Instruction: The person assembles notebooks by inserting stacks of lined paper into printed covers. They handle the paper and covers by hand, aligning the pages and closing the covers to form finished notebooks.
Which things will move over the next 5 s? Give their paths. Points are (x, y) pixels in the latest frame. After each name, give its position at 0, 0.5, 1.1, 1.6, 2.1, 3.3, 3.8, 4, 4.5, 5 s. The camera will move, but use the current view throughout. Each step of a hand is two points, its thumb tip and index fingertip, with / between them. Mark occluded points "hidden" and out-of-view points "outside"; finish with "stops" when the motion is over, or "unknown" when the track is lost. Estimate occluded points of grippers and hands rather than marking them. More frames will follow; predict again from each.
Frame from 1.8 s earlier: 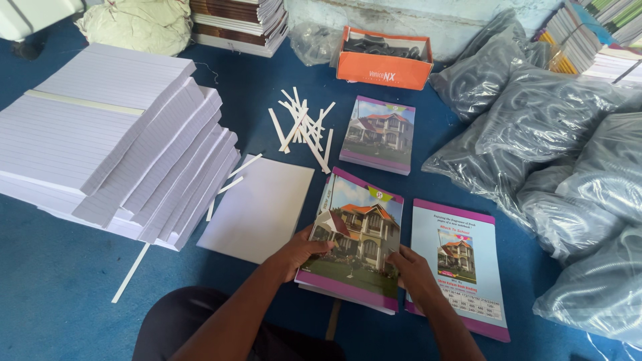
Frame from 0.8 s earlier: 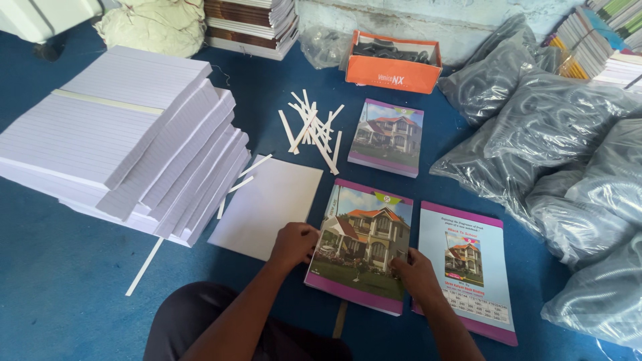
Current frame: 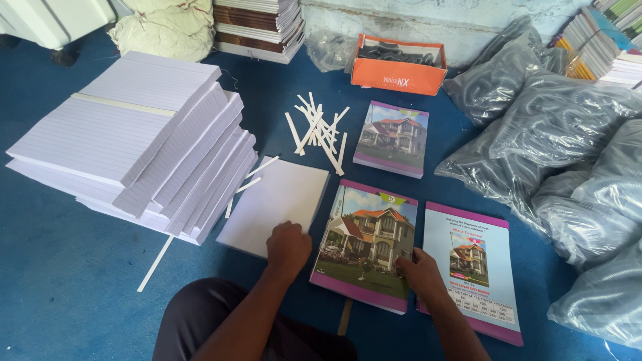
notebook with purple house-picture cover: (365, 245) (365, 244) (367, 243) (368, 245) (369, 244) (374, 229) (365, 222) (367, 221) (381, 224) (382, 220)
translucent plastic cover sheet: (276, 209) (279, 211) (331, 228) (338, 233) (363, 242) (373, 229) (364, 223) (366, 223) (381, 227) (382, 223)
left hand: (304, 234)/(298, 238) (307, 219)/(304, 221) (373, 268)/(361, 259) (340, 258)/(343, 239) (366, 276)/(369, 253) (328, 209)/(299, 184) (328, 213)/(321, 202) (329, 219)/(320, 200) (324, 220)/(322, 199) (322, 214)/(320, 196)
right hand: (397, 260)/(398, 260) (397, 260)/(398, 258) (397, 260)/(399, 258) (398, 260)/(400, 256) (398, 254)/(399, 250) (394, 215)/(376, 187) (398, 215)/(374, 188) (399, 220)/(381, 191) (437, 230)/(445, 202) (440, 231)/(437, 224)

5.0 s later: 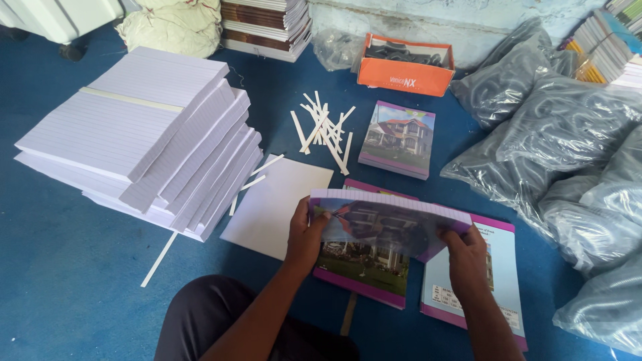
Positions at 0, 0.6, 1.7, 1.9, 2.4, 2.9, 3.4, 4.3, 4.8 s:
notebook with purple house-picture cover: (386, 223) (387, 227) (388, 227) (371, 224) (368, 223) (374, 226) (391, 197) (407, 206) (403, 205)
translucent plastic cover sheet: (386, 226) (387, 230) (388, 229) (371, 226) (369, 225) (374, 228) (391, 199) (407, 207) (403, 206)
left hand: (326, 216)/(324, 197) (324, 219)/(330, 211) (322, 217)/(328, 209) (323, 217)/(329, 210) (321, 216)/(326, 210) (319, 209)/(313, 203) (357, 210)/(355, 192) (368, 207)/(364, 195) (365, 207)/(357, 196)
right hand: (444, 235)/(441, 228) (436, 242)/(436, 231) (439, 214)/(444, 177) (372, 220)/(384, 167) (361, 232)/(356, 175) (373, 222)/(370, 210) (411, 202)/(411, 191) (414, 219)/(417, 211) (410, 223)/(419, 217)

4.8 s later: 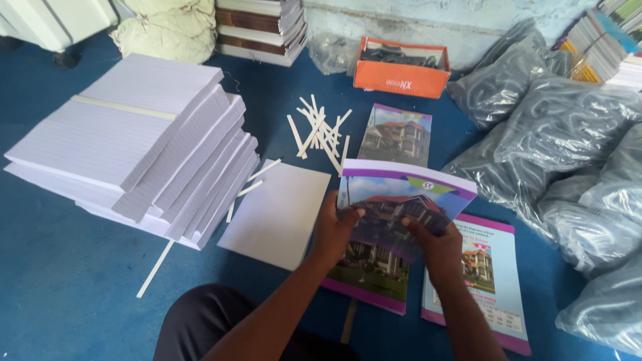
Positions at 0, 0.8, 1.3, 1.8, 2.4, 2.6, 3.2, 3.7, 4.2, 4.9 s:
notebook with purple house-picture cover: (399, 208) (398, 208) (395, 207) (393, 203) (407, 135) (409, 119) (401, 126) (398, 130) (396, 136) (394, 135)
translucent plastic cover sheet: (399, 209) (398, 210) (395, 209) (393, 205) (407, 135) (409, 119) (401, 126) (398, 130) (396, 136) (394, 135)
left hand: (362, 211)/(354, 200) (355, 215)/(348, 206) (350, 213)/(344, 206) (349, 209)/(344, 198) (373, 126)/(373, 121) (381, 105)/(380, 102) (378, 112)/(376, 111) (377, 118)/(374, 117) (376, 122)/(372, 121) (374, 123)/(371, 123)
right hand: (407, 225)/(416, 219) (425, 226)/(426, 219) (423, 233)/(426, 222) (427, 233)/(428, 222) (450, 152)/(446, 147) (453, 127)/(449, 127) (435, 126)/(430, 131) (429, 130)/(426, 134) (426, 135)/(425, 138) (424, 135)/(425, 137)

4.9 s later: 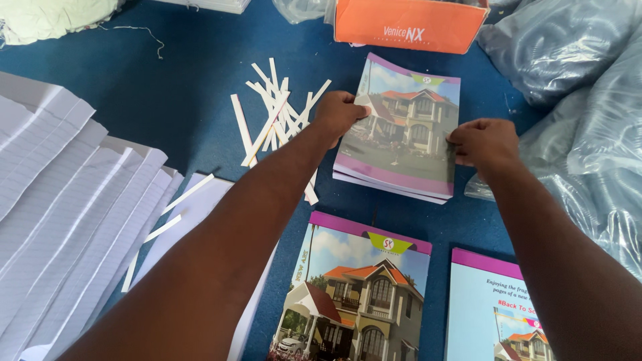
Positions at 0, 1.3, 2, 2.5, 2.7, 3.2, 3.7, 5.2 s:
left hand: (369, 111)/(364, 109) (365, 107)/(356, 116) (364, 106)/(351, 117) (342, 94)/(328, 111) (342, 97)/(313, 98) (336, 168)/(309, 141) (330, 299)/(326, 265) outside
right hand: (452, 134)/(453, 135) (458, 120)/(450, 137) (463, 116)/(446, 139) (487, 117)/(477, 136) (501, 116)/(487, 138) (520, 175)/(489, 190) (467, 278)/(442, 273) outside

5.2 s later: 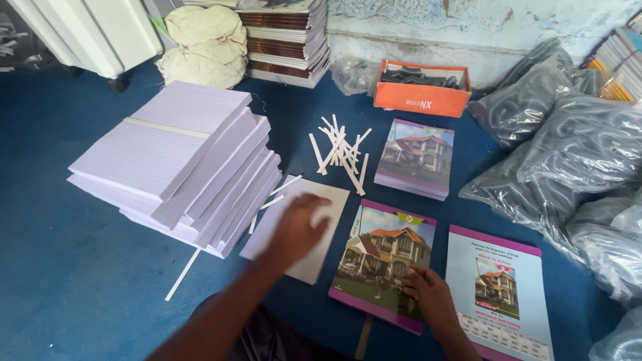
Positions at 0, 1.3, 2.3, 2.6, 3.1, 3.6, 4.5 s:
narrow white paper strip: (167, 127) (266, 115) (336, 224) stops
left hand: (327, 221)/(328, 205) (281, 181)/(269, 136) (315, 276)/(327, 257) (316, 257)/(323, 245) (205, 208)/(216, 199) (189, 210)/(184, 195) (126, 192)/(139, 188)
right hand: (412, 270)/(409, 269) (408, 275)/(407, 271) (408, 276)/(408, 271) (407, 275)/(408, 271) (396, 263)/(396, 257) (355, 239)/(355, 232) (232, 183)/(229, 178)

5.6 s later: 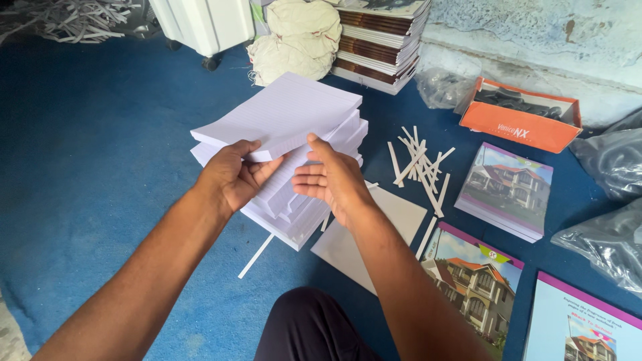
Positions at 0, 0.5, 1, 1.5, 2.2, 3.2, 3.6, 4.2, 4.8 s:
bundle of lined paper: (279, 116) (285, 123) (352, 114) (463, 185) (471, 271) (457, 299) (463, 300) (467, 307) (475, 304)
left hand: (256, 141)/(265, 148) (271, 150)/(281, 155) (331, 153)/(336, 149) (441, 243)/(435, 230) (454, 313)/(445, 296) (458, 348)/(442, 338) (446, 332)/(444, 325) (427, 293)/(417, 297) (432, 296)/(417, 286)
right hand: (314, 137)/(310, 157) (322, 119)/(316, 127) (419, 98)/(403, 92) (539, 180)/(526, 168) (523, 262)/(515, 255) (507, 311)/(496, 318) (502, 326)/(493, 322) (504, 330)/(501, 325) (510, 325)/(513, 319)

